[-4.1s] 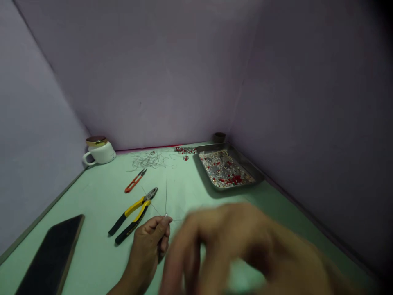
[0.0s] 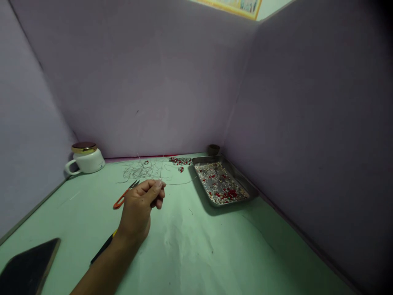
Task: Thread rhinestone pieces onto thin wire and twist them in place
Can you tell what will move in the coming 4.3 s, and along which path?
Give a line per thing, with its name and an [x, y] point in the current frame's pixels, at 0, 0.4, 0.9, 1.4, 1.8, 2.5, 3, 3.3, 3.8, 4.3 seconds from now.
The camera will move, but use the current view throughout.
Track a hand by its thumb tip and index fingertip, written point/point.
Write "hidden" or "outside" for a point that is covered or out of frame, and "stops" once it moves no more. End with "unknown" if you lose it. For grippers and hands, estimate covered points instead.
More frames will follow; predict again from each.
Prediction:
thin wire with rhinestones: [163, 183] [162, 182] [171, 188] [171, 203] [171, 212] [172, 214] [171, 217] [170, 217] [165, 210] [165, 232]
left hand: [164, 184]/[165, 189] [164, 184]/[166, 190] [169, 190]/[170, 194] unknown

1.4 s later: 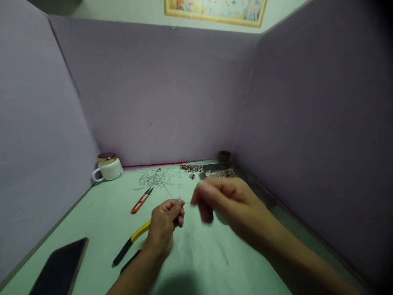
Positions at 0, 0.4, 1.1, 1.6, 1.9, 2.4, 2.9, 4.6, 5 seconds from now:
thin wire with rhinestones: [184, 208] [184, 218] [185, 219] [184, 222] [183, 222] [179, 216] [179, 237] [200, 208] [198, 211]
yellow and black pliers: [138, 234] [138, 234] [138, 234] [138, 234] [138, 234] [138, 234] [138, 234] [167, 233] [187, 245]

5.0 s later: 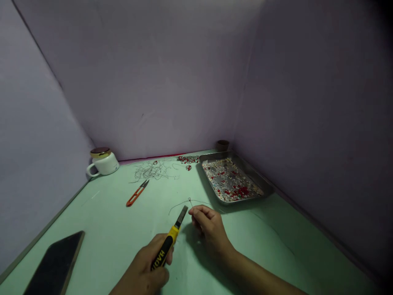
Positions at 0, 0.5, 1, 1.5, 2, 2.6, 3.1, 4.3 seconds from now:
thin wire with rhinestones: [190, 202] [187, 207] [186, 207] [188, 206] [189, 203] [187, 204] [187, 210] [193, 201]
yellow and black pliers: [170, 239] [170, 239] [171, 239] [172, 239] [163, 235] [169, 238] [168, 237] [172, 238]
right hand: [192, 209]/[190, 215] [189, 214]/[187, 221] [188, 216]/[184, 222] [189, 214]/[186, 220] [191, 212]/[190, 216] [192, 213]/[191, 217] [187, 213]/[185, 218] [193, 206]/[189, 207]

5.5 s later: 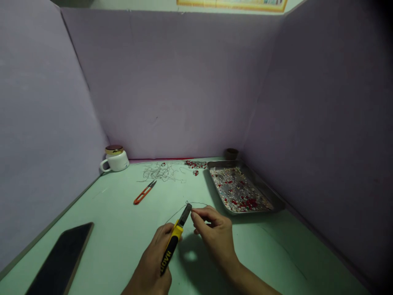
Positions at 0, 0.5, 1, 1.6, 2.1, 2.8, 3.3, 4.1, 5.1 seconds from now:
thin wire with rhinestones: [189, 204] [190, 203] [192, 205] [195, 202] [180, 225] [185, 222] [184, 228] [185, 228] [184, 232]
yellow and black pliers: [175, 238] [175, 238] [176, 239] [159, 224] [147, 212] [135, 222] stops
left hand: [162, 268]/[185, 234] [164, 267]/[183, 233] [163, 274]/[185, 233] [153, 242]/[162, 224] [160, 219]/[158, 226] [188, 226]/[186, 236] [183, 229]/[183, 238] [184, 234]/[185, 235] [181, 232]/[183, 238]
right hand: [193, 214]/[189, 215] [196, 213]/[191, 215] [196, 213]/[191, 215] [196, 208]/[194, 211] [190, 226]/[182, 226] [200, 209]/[197, 203] [192, 223]/[194, 228] [187, 228]/[187, 231] [184, 236]/[186, 238]

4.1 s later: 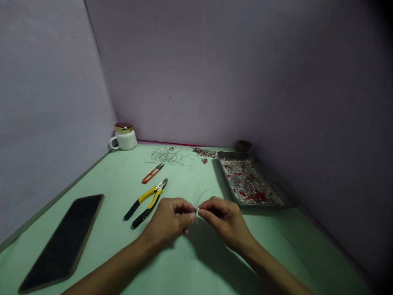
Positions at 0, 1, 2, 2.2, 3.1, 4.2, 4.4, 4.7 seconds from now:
thin wire with rhinestones: [197, 211] [196, 215] [197, 212] [197, 210] [199, 211] [195, 204] [181, 195] [186, 199]
left hand: [197, 216]/[197, 217] [194, 214]/[195, 220] [195, 215]/[197, 216] [197, 214]/[198, 214] [200, 214]/[202, 217] [198, 210]/[195, 220] [187, 190]/[183, 197] [189, 195]/[187, 198]
right hand: [199, 211]/[198, 214] [196, 218]/[198, 221] [198, 211]/[198, 220] [199, 212]/[197, 219] [200, 214]/[196, 220] [207, 207]/[199, 206] [227, 202]/[222, 198] [185, 232]/[183, 219]

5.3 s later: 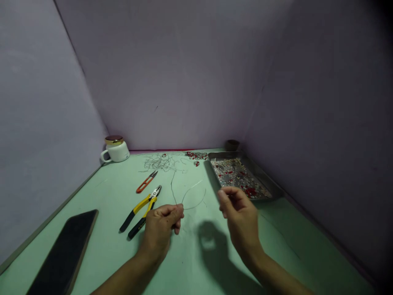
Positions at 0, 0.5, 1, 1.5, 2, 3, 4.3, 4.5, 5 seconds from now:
thin wire with rhinestones: [182, 206] [193, 216] [197, 222] [201, 223] [202, 225] [194, 226] [193, 217] stops
left hand: [188, 207]/[186, 221] [197, 220]/[197, 232] [200, 226]/[197, 240] [201, 228]/[200, 238] [204, 230]/[204, 240] [194, 230]/[191, 240] [195, 231]/[194, 243] [195, 231]/[192, 243] [195, 222]/[192, 232]
right hand: [214, 194]/[213, 196] [198, 203]/[199, 201] [201, 202]/[198, 204] [200, 206]/[197, 210] [202, 203]/[199, 204] [206, 211]/[206, 216] [194, 219]/[192, 225] [197, 222]/[192, 222] [194, 215]/[196, 214]

